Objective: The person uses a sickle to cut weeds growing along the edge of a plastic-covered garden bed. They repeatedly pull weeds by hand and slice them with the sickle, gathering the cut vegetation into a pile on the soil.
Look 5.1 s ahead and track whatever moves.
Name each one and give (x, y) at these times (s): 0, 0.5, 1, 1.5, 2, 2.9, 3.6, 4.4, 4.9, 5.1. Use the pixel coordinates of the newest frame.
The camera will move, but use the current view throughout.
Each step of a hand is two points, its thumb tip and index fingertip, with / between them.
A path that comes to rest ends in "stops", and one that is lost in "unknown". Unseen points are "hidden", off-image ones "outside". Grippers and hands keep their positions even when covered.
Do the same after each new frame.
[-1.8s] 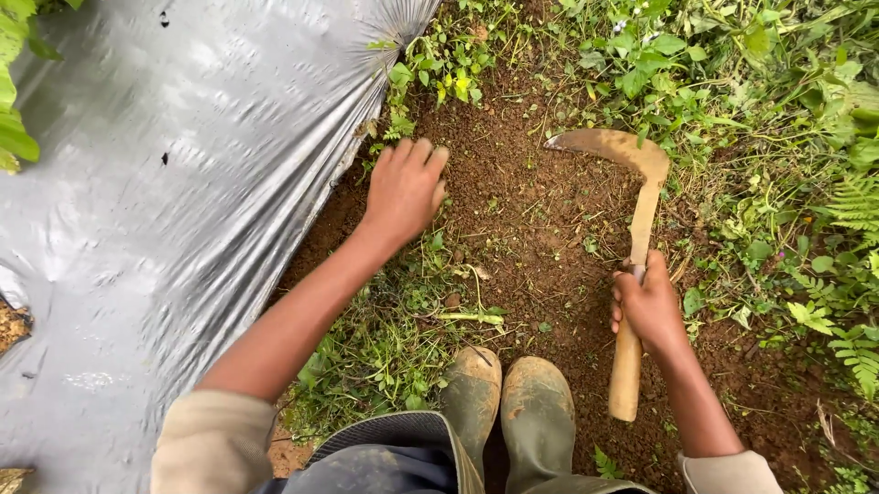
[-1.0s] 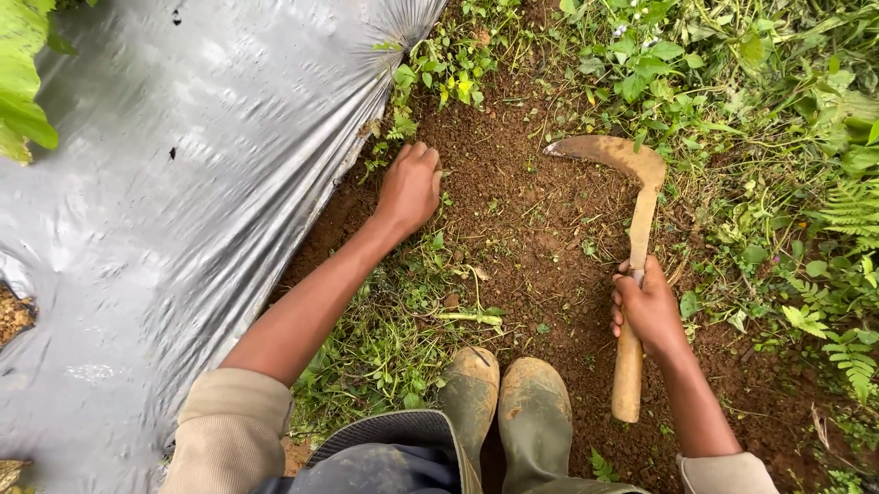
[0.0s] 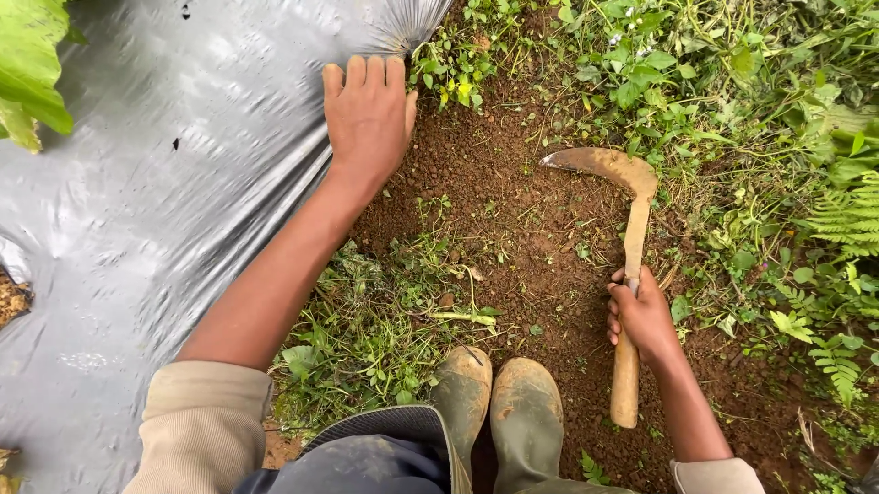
sickle with wooden handle: (635, 247) (627, 242) (584, 143) (552, 145) (523, 158) (530, 162) (561, 162) (516, 176) (479, 185) (495, 194)
handful of green weeds: (400, 116) (400, 107) (404, 123) (405, 121) (402, 121) (412, 141) (403, 146) (385, 184) stops
left hand: (420, 95)/(389, 70) (396, 132)/(388, 139) (405, 139)/(408, 147) (405, 133)/(411, 151) (400, 136)/(408, 150) (439, 168)/(445, 186) (377, 142)/(403, 155) (392, 193)/(384, 190) (393, 193)/(397, 199) (393, 194)/(407, 203)
right hand: (616, 285)/(612, 283) (608, 284)/(609, 278) (543, 210)/(543, 201) (535, 211)/(531, 202) (535, 214)/(525, 206) (544, 221)/(535, 215) (561, 230)/(552, 223) (525, 233)/(519, 233) (518, 235)/(514, 219) (518, 236)/(515, 224)

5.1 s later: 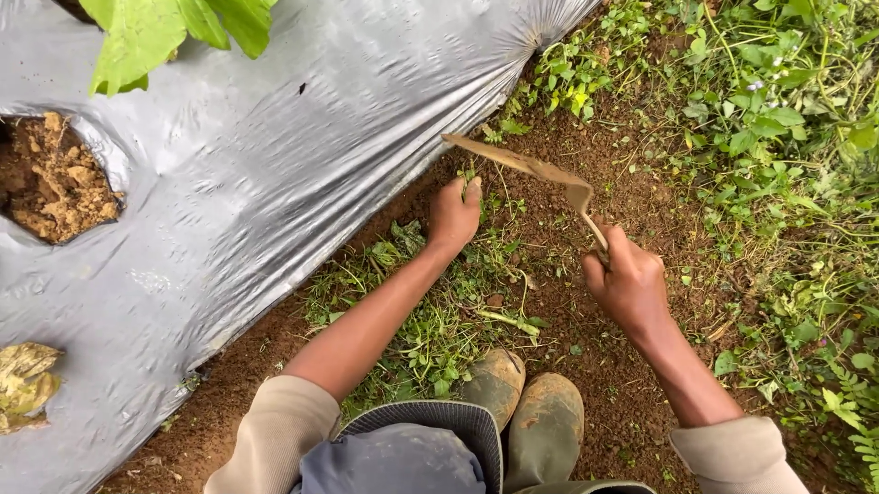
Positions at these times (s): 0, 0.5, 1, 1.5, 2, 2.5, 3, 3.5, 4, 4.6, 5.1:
sickle with wooden handle: (581, 209) (557, 207) (561, 211) (555, 204) (561, 200) (601, 197) (561, 203) (557, 205) (574, 204) (571, 216) (583, 249)
handful of green weeds: (468, 177) (457, 175) (460, 173) (462, 173) (457, 172) (461, 174) (457, 170) (459, 173) (449, 158) (493, 160) (437, 212)
left hand: (472, 184)/(480, 196) (462, 179)/(452, 177) (468, 183)/(458, 180) (467, 180)/(457, 178) (468, 182)/(458, 178) (467, 183)/(461, 178) (466, 182)/(458, 176) (459, 180)/(456, 179) (457, 165)/(457, 183) (476, 164)/(487, 152) (445, 222)/(445, 228)
right hand: (594, 256)/(594, 243) (584, 257)/(587, 243) (585, 256)/(587, 247) (582, 251)/(585, 243) (582, 252)/(586, 236) (604, 258)/(608, 258) (587, 242)/(589, 236) (577, 241)/(587, 230) (572, 253)/(569, 236) (562, 258)/(556, 252) (578, 289)/(573, 278)

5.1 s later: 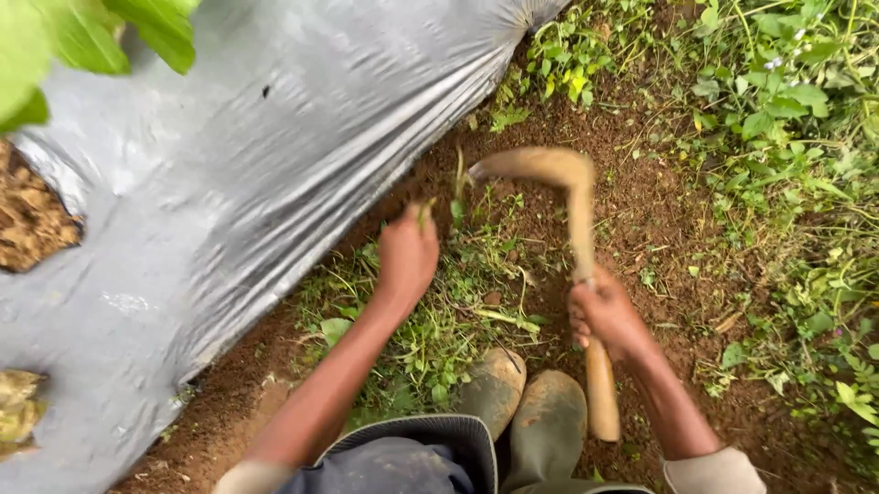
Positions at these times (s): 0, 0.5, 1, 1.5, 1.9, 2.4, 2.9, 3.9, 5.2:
sickle with wooden handle: (582, 247) (737, 221) (732, 229) (728, 230) (727, 231) (729, 232) (667, 232) (562, 195) (560, 266)
left hand: (433, 225)/(434, 230) (470, 286)/(458, 230) (514, 348)/(511, 337) (449, 316)/(447, 363) (442, 293)/(442, 350) (469, 323)/(442, 356) (465, 199)/(462, 218) (463, 184)/(461, 191) (445, 169)/(430, 155)
right hand: (576, 290)/(572, 277) (686, 257)/(689, 255) (684, 259)/(684, 259) (682, 260)/(685, 260) (684, 261)/(687, 262) (683, 265)/(689, 262) (633, 285)/(633, 278) (580, 257)/(581, 244) (564, 307)/(564, 285)

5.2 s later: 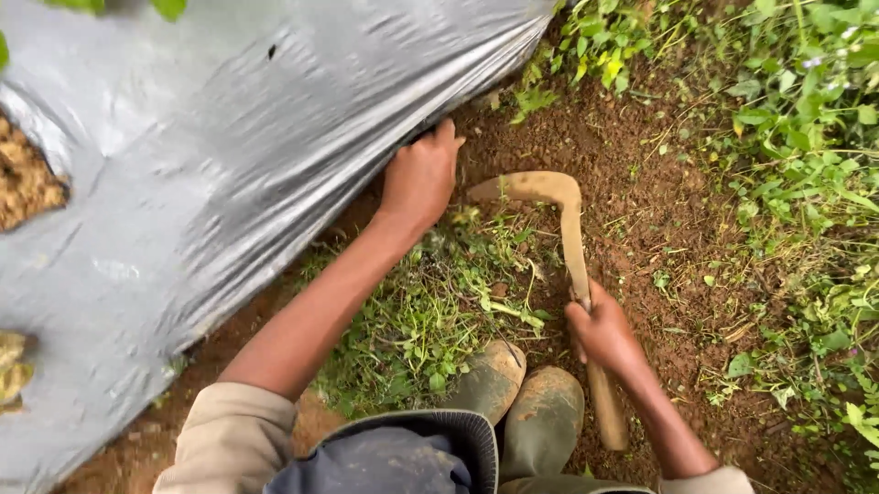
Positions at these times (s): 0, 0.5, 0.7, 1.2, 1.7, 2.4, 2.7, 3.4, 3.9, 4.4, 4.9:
sickle with wooden handle: (575, 263) (618, 253) (669, 252) (719, 301) (843, 388) (840, 222) (872, 159) (754, 199) (792, 200) stops
left hand: (463, 153)/(448, 137) (480, 227)/(472, 217) (484, 228)/(472, 217) (601, 203)/(624, 178) (590, 81)/(618, 30) (568, 91)/(565, 94) (568, 94)/(548, 103) (614, 185)/(641, 112) (651, 201)/(740, 142) (750, 233)/(852, 215) (785, 226)/(849, 224)
right hand: (576, 307)/(577, 284) (604, 303)/(598, 293) (634, 298)/(636, 290) (680, 333)/(677, 330) (779, 414)/(767, 410) (752, 259)/(743, 248) (738, 217)/(748, 195) (677, 241)/(682, 238) (742, 222)/(751, 202) outside (870, 239)/outside

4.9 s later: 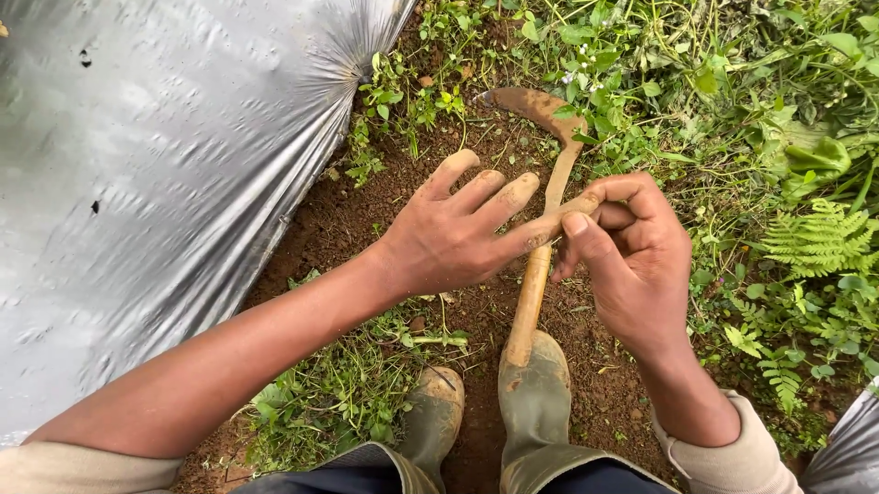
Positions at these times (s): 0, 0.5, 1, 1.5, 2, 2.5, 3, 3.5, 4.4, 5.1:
sickle with wooden handle: (556, 189) (556, 189) (556, 189) (556, 189) (544, 191) (546, 193) (509, 184) (515, 203) (557, 173) (545, 181)
yellow-leaved weed sprig: (450, 103) (450, 103) (450, 103) (450, 103) (449, 106) (447, 109) (445, 115) (451, 120) (466, 130) (466, 130)
left hand: (526, 223)/(561, 210) (531, 233)/(565, 212) (531, 244)/(553, 212) (484, 263)/(507, 227) (443, 149)/(439, 94) (418, 143)/(406, 123) (409, 139)/(403, 129) (424, 174)/(419, 177) (456, 194)/(428, 172) (433, 102)/(438, 88)
right hand: (570, 219)/(581, 212) (578, 223)/(582, 210) (568, 222)/(565, 212) (559, 220)/(565, 204) (514, 241)/(541, 222) (532, 230)/(532, 213) (504, 225)/(498, 215) (504, 237)/(498, 226) (537, 222)/(533, 211) (531, 225)/(530, 213)

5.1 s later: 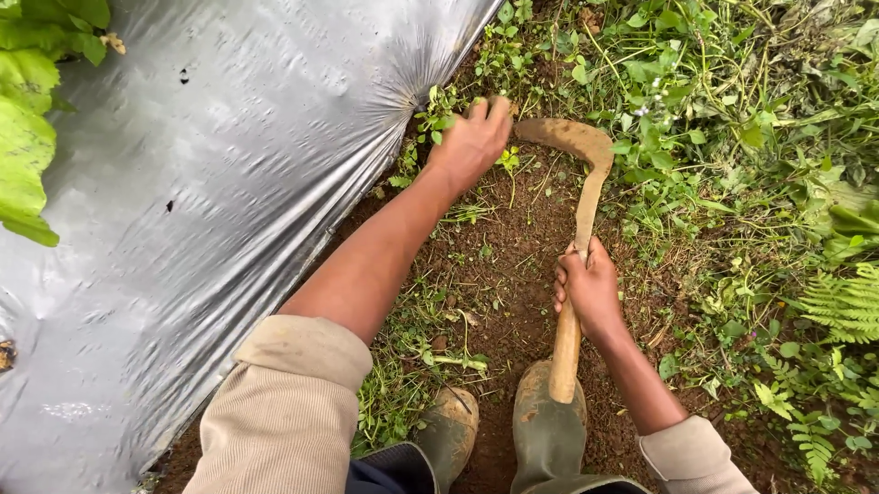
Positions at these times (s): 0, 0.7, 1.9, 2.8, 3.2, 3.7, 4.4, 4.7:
sickle with wooden handle: (585, 220) (596, 216) (550, 224) (543, 232) (558, 243) (579, 234) (624, 181) (607, 186)
yellow-leaved weed sprig: (508, 161) (525, 127) (501, 157) (495, 170) stops
leafy green weed tuft: (438, 115) (438, 115) (438, 115) (438, 115) (444, 111) (451, 105) (437, 129) (435, 133)
left hand: (479, 132)/(486, 120) (493, 137)/(501, 136) (466, 141)/(459, 127) (483, 217)/(475, 209) (433, 127)/(462, 88) (456, 135)/(435, 137) (426, 165)/(430, 158) (426, 167)/(430, 167)
right hand: (565, 260)/(564, 248) (571, 257)/(572, 246) (536, 264)/(533, 258) (529, 266)/(526, 260) (545, 274)/(540, 275) (562, 277)/(559, 269) (565, 242)/(566, 231) (566, 248)/(562, 240)

